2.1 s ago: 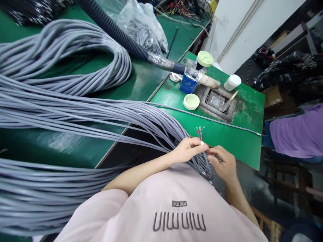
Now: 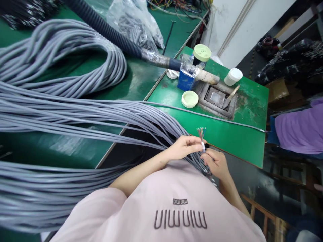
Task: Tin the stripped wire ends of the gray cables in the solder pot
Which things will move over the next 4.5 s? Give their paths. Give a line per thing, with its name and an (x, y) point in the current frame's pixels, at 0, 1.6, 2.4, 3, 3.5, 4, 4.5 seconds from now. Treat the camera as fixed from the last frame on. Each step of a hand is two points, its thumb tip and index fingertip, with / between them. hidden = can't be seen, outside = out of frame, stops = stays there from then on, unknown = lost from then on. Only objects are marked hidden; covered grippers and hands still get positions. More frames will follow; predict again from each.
gray cable with stripped wire ends: (204, 149) (205, 146) (206, 147) (204, 147) (238, 177) hidden hidden
gray cable with stripped wire ends: (204, 115) (204, 115) (204, 115) (204, 115) (204, 115) (225, 129) (218, 150)
left hand: (201, 149)/(201, 152) (166, 138)/(167, 136) (208, 137)/(205, 141) (206, 137)/(203, 142) (208, 133)/(210, 127) (215, 129)/(212, 128) (220, 142)/(214, 143)
right hand: (203, 154)/(204, 164) (204, 148)/(206, 158) (205, 150)/(203, 159) (202, 150)/(202, 159) (239, 173)/(234, 178) (238, 143)/(228, 137) (212, 154)/(206, 150)

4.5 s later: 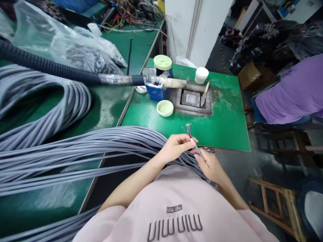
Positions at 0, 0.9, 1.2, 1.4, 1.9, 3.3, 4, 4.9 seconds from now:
gray cable with stripped wire ends: (198, 151) (190, 150) (189, 150) (188, 151) (197, 164) (202, 127) (218, 122) (217, 121)
left hand: (196, 144)/(194, 145) (184, 139)/(182, 140) (184, 138)/(183, 137) (184, 139)/(184, 137) (188, 152)/(190, 150) (176, 135)/(175, 135) stops
right hand: (196, 156)/(191, 153) (190, 152)/(189, 157) (189, 152)/(190, 158) (188, 153)/(187, 157) (190, 143)/(186, 149) (169, 105)/(171, 106) (199, 95)/(200, 97) (198, 95)/(200, 97)

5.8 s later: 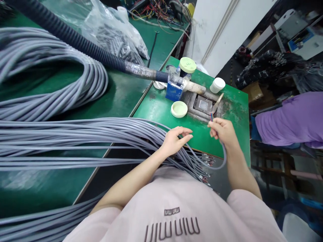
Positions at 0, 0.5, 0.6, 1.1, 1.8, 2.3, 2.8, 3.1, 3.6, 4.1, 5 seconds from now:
gray cable with stripped wire ends: (225, 153) (204, 147) (203, 145) (202, 160) (193, 168) (192, 169) (192, 169) (191, 169) (191, 166) (188, 163) (187, 167)
left hand: (193, 137)/(192, 133) (194, 135)/(193, 134) (194, 135)/(193, 134) (197, 140)/(200, 138) (198, 152)/(200, 156) (196, 154)/(200, 156) (197, 155)/(199, 157) (196, 154)/(197, 156) (193, 150)/(195, 152) (187, 146)/(191, 148) (189, 151)/(193, 154)
right hand: (208, 123)/(209, 128) (201, 143)/(198, 137) (203, 144)/(201, 136) (200, 148)/(202, 137) (200, 139)/(200, 143) (199, 144)/(196, 145) (198, 139)/(197, 142) (197, 140)/(193, 142) (197, 140)/(193, 141) (199, 142)/(196, 142) (194, 134)/(193, 135)

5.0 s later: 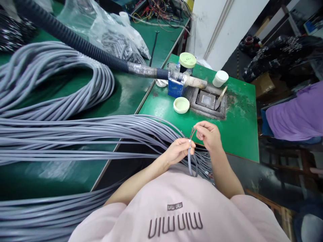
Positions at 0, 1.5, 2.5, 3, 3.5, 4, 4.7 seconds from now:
gray cable with stripped wire ends: (189, 159) (197, 156) (198, 151) (238, 135) (225, 114) (217, 112) (214, 113)
left hand: (190, 143)/(195, 147) (199, 141)/(194, 141) (196, 131)/(196, 136) (189, 137)/(190, 134) (183, 132)/(185, 129) stops
right hand: (195, 127)/(194, 129) (205, 136)/(203, 133) (200, 146)/(192, 143) (215, 117)/(209, 115) (197, 91)/(194, 92) (193, 90)/(191, 93) (191, 89)/(190, 92)

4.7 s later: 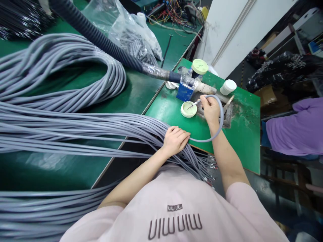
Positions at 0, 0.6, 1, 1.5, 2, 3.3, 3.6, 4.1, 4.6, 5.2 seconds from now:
gray cable with stripped wire ends: (222, 121) (235, 122) (233, 122) (252, 140) (218, 168) (214, 170) (214, 169) (211, 170) stops
left hand: (188, 137)/(191, 135) (188, 138)/(191, 135) (188, 138)/(191, 135) (190, 138)/(193, 135) (214, 155)/(213, 161) (216, 169)/(215, 169) (214, 168)/(212, 168) (214, 162)/(206, 168) (213, 163)/(207, 169) (211, 160)/(205, 170)
right hand: (202, 96)/(200, 98) (230, 99)/(227, 101) (228, 99)/(226, 102) (238, 111)/(234, 109) (214, 168)/(216, 162) (208, 172)/(214, 179) (208, 172)/(216, 179) (205, 173)/(216, 179) stops

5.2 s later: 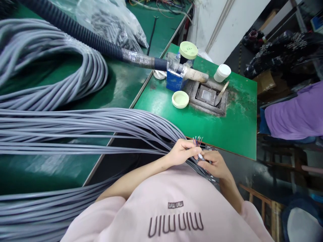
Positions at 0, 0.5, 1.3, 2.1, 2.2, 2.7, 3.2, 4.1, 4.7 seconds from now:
left hand: (203, 150)/(198, 159) (203, 151)/(199, 160) (204, 148)/(199, 159) (201, 143)/(198, 151) (199, 141)/(197, 149) (195, 137)/(195, 133) (201, 139)/(197, 137) (200, 134)/(196, 137) (200, 134)/(197, 137)
right hand: (198, 163)/(209, 167) (199, 163)/(210, 167) (199, 163)/(211, 166) (199, 161)/(211, 166) (200, 159)/(211, 166) (197, 147)/(193, 153) stops

